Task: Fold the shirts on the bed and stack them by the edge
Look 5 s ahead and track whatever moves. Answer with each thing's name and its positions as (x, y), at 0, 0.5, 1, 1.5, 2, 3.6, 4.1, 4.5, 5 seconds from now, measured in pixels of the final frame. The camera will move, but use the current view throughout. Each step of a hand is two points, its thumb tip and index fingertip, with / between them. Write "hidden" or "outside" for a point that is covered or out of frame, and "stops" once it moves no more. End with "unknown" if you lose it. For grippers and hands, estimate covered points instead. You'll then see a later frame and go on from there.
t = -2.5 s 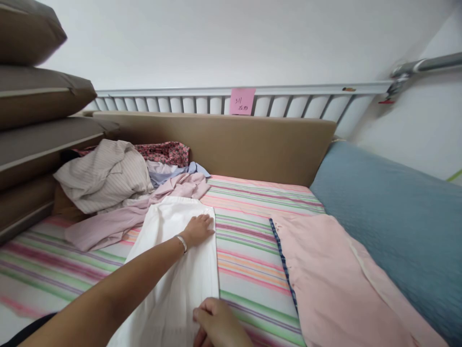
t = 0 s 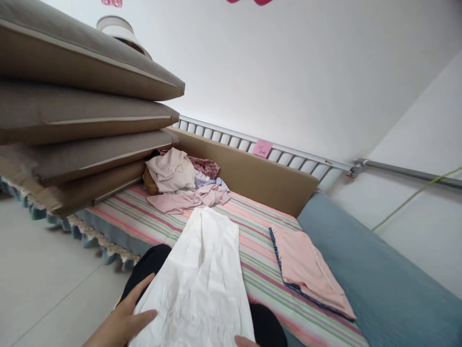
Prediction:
white button-up shirt: (202, 294) (209, 268) (214, 248) (212, 248) (213, 240) (213, 237) (225, 227) (216, 247) (218, 244)

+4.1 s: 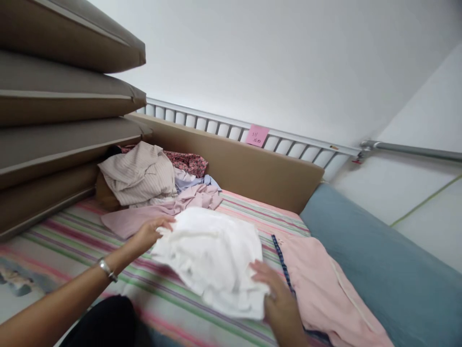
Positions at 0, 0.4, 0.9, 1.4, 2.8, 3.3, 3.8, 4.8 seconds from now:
white button-up shirt: (213, 257) (203, 284) (204, 281) (205, 285) (203, 288) (206, 285) stops
left hand: (168, 235)/(169, 231) (155, 248)/(152, 251) (173, 244)/(164, 249) (171, 254)/(162, 258) (188, 282)/(187, 259) (188, 282)/(189, 259) (177, 267)/(176, 251) (173, 252)/(171, 254)
right hand: (260, 286)/(251, 278) (257, 325)/(256, 320) (241, 311)/(242, 321) (235, 317)/(234, 313) (248, 250)/(247, 259) unknown

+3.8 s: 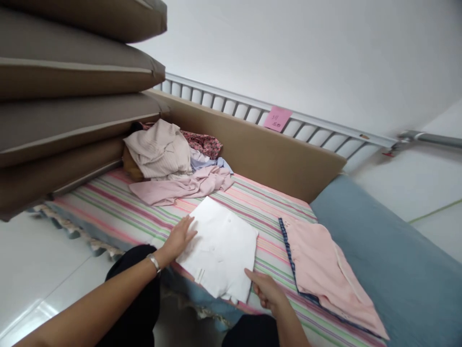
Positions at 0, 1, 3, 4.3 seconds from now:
left hand: (193, 231)/(192, 219) (191, 220)/(189, 221) (212, 199)/(209, 203) (193, 240)/(195, 226)
right hand: (245, 267)/(255, 283) (248, 275)/(249, 278) (255, 228)/(253, 233) (236, 259)/(240, 246)

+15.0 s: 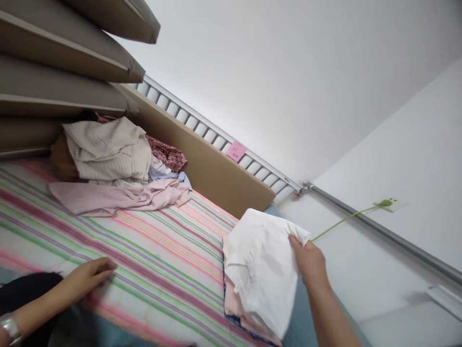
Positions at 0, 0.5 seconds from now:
white button-up shirt: (263, 268) (221, 297)
left hand: (117, 269)/(116, 268) (167, 258)/(184, 258)
right hand: (289, 236)/(290, 237) (257, 227)/(251, 224)

